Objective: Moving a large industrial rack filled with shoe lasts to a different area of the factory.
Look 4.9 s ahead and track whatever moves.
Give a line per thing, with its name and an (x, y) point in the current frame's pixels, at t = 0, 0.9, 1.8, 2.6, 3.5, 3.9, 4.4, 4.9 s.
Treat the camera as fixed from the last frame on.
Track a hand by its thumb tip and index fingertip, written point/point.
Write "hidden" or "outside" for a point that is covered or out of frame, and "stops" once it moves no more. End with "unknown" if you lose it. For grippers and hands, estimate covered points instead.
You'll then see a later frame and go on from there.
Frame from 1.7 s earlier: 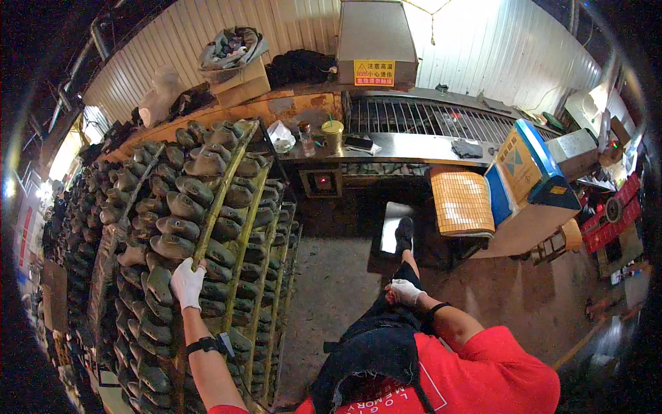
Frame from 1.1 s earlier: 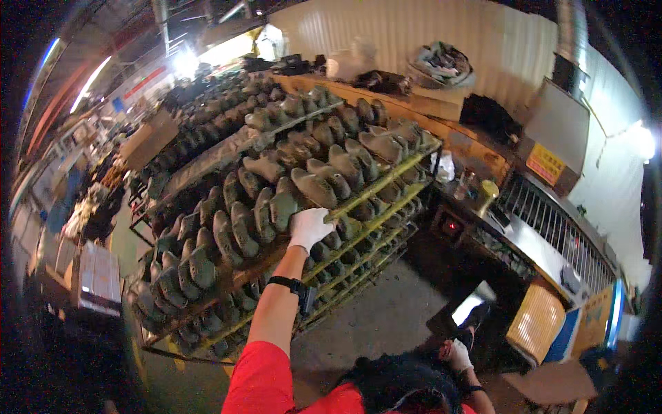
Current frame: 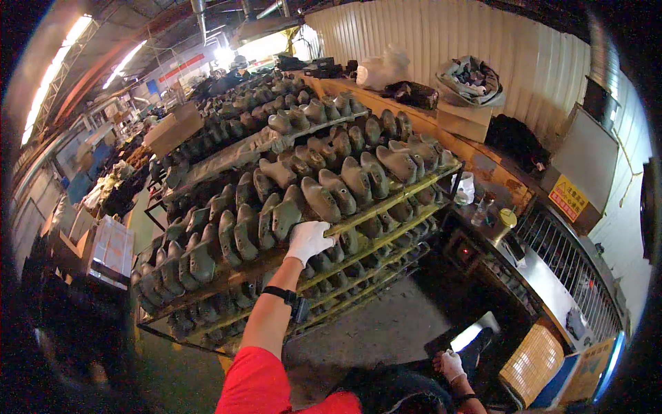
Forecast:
left hand: (335, 240)/(324, 232) (323, 230)/(314, 218) (331, 230)/(322, 216) (328, 228)/(316, 217) (335, 232)/(326, 216) (332, 232)/(323, 216) stops
right hand: (444, 354)/(439, 355) (447, 355)/(444, 358) (433, 369)/(430, 369) (425, 364)/(422, 367) (430, 363)/(427, 362) (430, 363)/(427, 362) (427, 360)/(425, 360) (422, 360)/(420, 360)

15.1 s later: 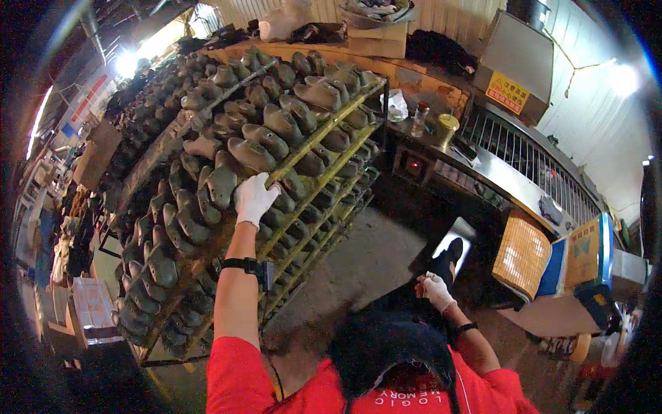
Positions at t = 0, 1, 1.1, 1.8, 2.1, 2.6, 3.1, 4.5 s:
right hand: (424, 278)/(422, 277) (423, 280)/(419, 281) (424, 279)/(420, 280) (419, 271)/(416, 273) (419, 273)/(416, 273) (427, 256)/(440, 255) (461, 363)/(534, 308) (464, 308)/(456, 283)

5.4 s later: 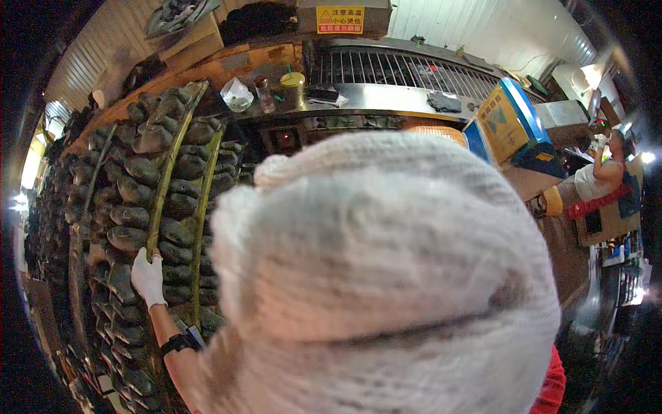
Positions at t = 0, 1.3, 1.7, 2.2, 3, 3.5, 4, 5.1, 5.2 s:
left hand: (153, 253)/(141, 249) (158, 249)/(145, 246) (159, 247)/(145, 245) (161, 246)/(146, 240) (170, 246)/(161, 250) (171, 245)/(163, 249) (169, 243)/(160, 247) (160, 252)/(149, 252) (160, 252)/(148, 253)
right hand: (341, 250)/(347, 248) (267, 243)/(285, 271) (299, 275)/(316, 270) (312, 294)/(329, 282) (357, 230)/(354, 234) (356, 237)/(356, 241) (350, 247)/(351, 252) (337, 249)/(343, 254) (337, 250)/(337, 252)

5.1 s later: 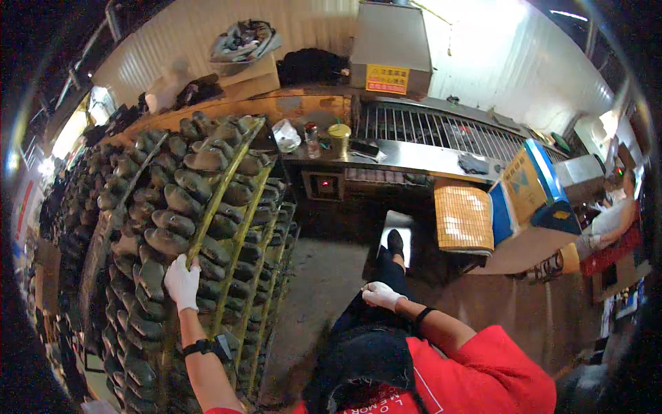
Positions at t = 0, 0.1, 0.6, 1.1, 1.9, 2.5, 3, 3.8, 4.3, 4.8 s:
right hand: (362, 293)/(366, 299) (362, 295)/(361, 297) (361, 294)/(360, 296) (362, 295)/(365, 304) (361, 295)/(364, 301) (357, 288)/(359, 292) (358, 281)/(360, 287) (364, 297)/(365, 301) stops

